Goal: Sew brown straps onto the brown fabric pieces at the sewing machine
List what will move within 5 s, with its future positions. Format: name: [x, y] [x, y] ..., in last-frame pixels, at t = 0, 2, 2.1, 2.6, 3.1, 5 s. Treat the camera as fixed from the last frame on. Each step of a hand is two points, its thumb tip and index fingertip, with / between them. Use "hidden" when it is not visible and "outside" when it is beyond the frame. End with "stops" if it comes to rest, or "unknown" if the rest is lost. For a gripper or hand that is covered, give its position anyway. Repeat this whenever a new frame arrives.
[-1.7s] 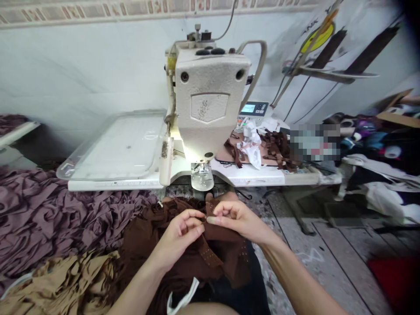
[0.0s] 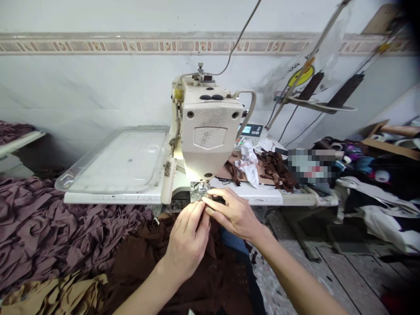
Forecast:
brown fabric garment piece: [203, 258] [201, 258] [211, 253] [207, 271] [206, 258] [194, 229]
left hand: [204, 223]/[210, 212] [200, 229]/[202, 239] [221, 259]/[219, 274] [216, 245]/[216, 249] [206, 223]/[212, 207] [223, 257]/[225, 233]
right hand: [211, 210]/[201, 201] [217, 210]/[213, 214] [216, 211]/[216, 213] [214, 234]/[215, 235] [206, 192]/[210, 195] [268, 199]/[260, 194]

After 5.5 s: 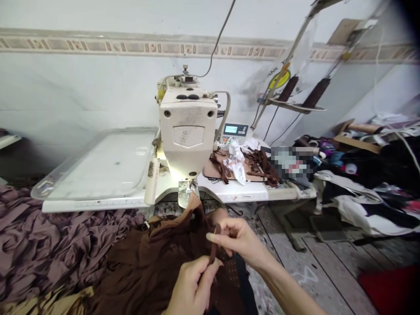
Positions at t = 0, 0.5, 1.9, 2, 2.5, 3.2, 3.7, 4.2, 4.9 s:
brown fabric garment piece: [180, 245] [193, 251] [193, 252] [192, 254] [196, 250] [197, 248] [180, 248] [189, 262] [197, 252]
brown strap: [215, 245] [204, 233] [200, 215] [200, 216] [196, 210] [197, 211] [192, 208] [194, 216] [204, 187]
left hand: [216, 263]/[225, 272] [193, 228]/[199, 213] [187, 216]/[200, 204] [188, 215]/[199, 202] [184, 216]/[196, 203] [187, 212]/[196, 197] [177, 207]/[175, 207] [188, 226]/[188, 215] [191, 222]/[195, 205]
right hand: [208, 238]/[217, 244] [202, 242]/[208, 251] [201, 209]/[199, 220] [201, 209]/[199, 219] [199, 207]/[198, 214] [202, 200]/[203, 210] [193, 214]/[197, 226] [200, 210]/[202, 205] [196, 184]/[195, 185]

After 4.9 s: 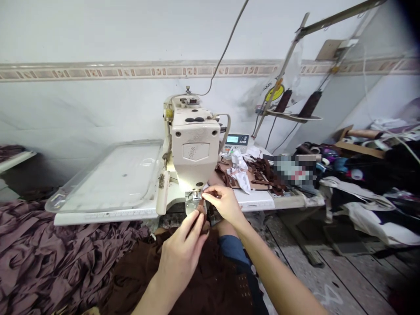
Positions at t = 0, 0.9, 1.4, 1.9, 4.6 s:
brown fabric garment piece: [207, 262] [196, 262] [191, 258] [184, 272] [196, 243]
brown strap: [210, 197] [207, 200] [216, 208] hidden hidden
left hand: [200, 232]/[203, 214] [185, 232]/[189, 211] [160, 251]/[161, 255] [180, 242]/[176, 241] [219, 272]/[221, 246]
right hand: [203, 193]/[202, 194] [208, 199]/[205, 204] [220, 227]/[227, 232] [229, 249]/[237, 251] [243, 210]/[242, 204]

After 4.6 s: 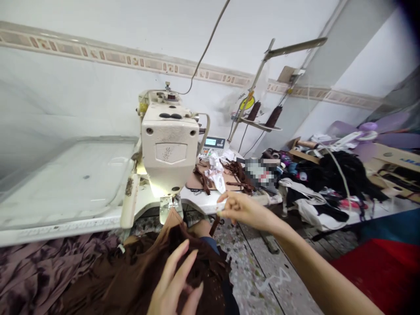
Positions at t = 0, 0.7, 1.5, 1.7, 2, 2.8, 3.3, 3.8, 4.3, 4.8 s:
brown fabric garment piece: [164, 254] [164, 254] [160, 286] [164, 280] [173, 280] [180, 291] [169, 284] [160, 291] [164, 302] [178, 278]
brown strap: [215, 225] [197, 271] [179, 255] [176, 244] [181, 222] [181, 226] [182, 226] [177, 226] [178, 240] [186, 199]
left hand: [193, 284]/[196, 255] [199, 304]/outside [179, 240]/[177, 223] [178, 238]/[179, 222] [173, 238]/[181, 223] [174, 233]/[178, 215] [160, 238]/[167, 218] [168, 226]/[164, 234] [180, 254]/[181, 231] [166, 244]/[178, 224]
right hand: [218, 213]/[217, 207] [195, 238]/[200, 246] [179, 228]/[180, 233] [170, 210]/[175, 215] [184, 211]/[184, 219] [181, 217]/[183, 219] [192, 219]/[191, 227] [171, 236]/[185, 240] [181, 221]/[183, 223] [179, 198]/[178, 198]

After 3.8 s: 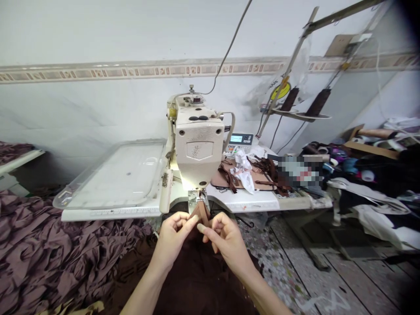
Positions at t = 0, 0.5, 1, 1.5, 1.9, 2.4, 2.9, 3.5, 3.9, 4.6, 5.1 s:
brown fabric garment piece: [196, 262] [199, 271] [209, 257] [209, 258] [195, 256] [186, 257] [189, 268] [208, 277] [202, 264] [197, 263] [206, 263]
brown strap: [205, 217] [207, 230] [213, 194] [210, 186] [210, 198] [215, 213] [222, 275] hidden hidden hidden hidden
left hand: [197, 216]/[193, 223] [209, 242]/[209, 223] [196, 232]/[206, 215] [203, 226]/[208, 207] [182, 235]/[188, 219] [164, 225]/[167, 226] [185, 237]/[187, 235] [206, 261]/[212, 262] [201, 235]/[208, 225] [202, 234]/[207, 223] [205, 228]/[207, 213]
right hand: [201, 225]/[213, 231] [209, 213]/[210, 216] [206, 192]/[205, 193] [205, 187]/[201, 185] [211, 192]/[208, 197] [212, 228]/[218, 238] [225, 274]/[223, 266] [207, 242]/[214, 256] [205, 210]/[205, 217] [208, 220]/[198, 208] [214, 215]/[210, 209]

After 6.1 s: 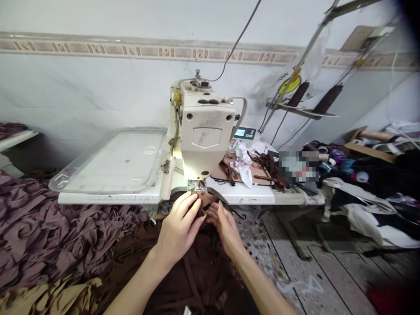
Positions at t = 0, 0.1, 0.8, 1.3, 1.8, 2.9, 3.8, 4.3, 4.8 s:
brown fabric garment piece: [203, 254] [196, 254] [253, 239] hidden hidden hidden hidden hidden hidden
brown fabric garment piece: hidden hidden [198, 273] [210, 269] [207, 270] [206, 266] [197, 266] [186, 251] [196, 262]
left hand: [200, 217]/[205, 200] [191, 217]/[198, 203] [187, 242]/[190, 239] [207, 263]/[213, 261] [213, 247]/[217, 245] [212, 233]/[213, 241] [201, 228]/[201, 235] [234, 270]/[213, 221] [225, 259]/[221, 247]
right hand: [217, 208]/[206, 205] [196, 233]/[193, 216] [260, 233]/[261, 237] [223, 249]/[219, 246] [211, 234]/[209, 256] [211, 224]/[214, 230] [204, 217]/[210, 228] [234, 217]/[236, 216] [212, 241]/[216, 241]

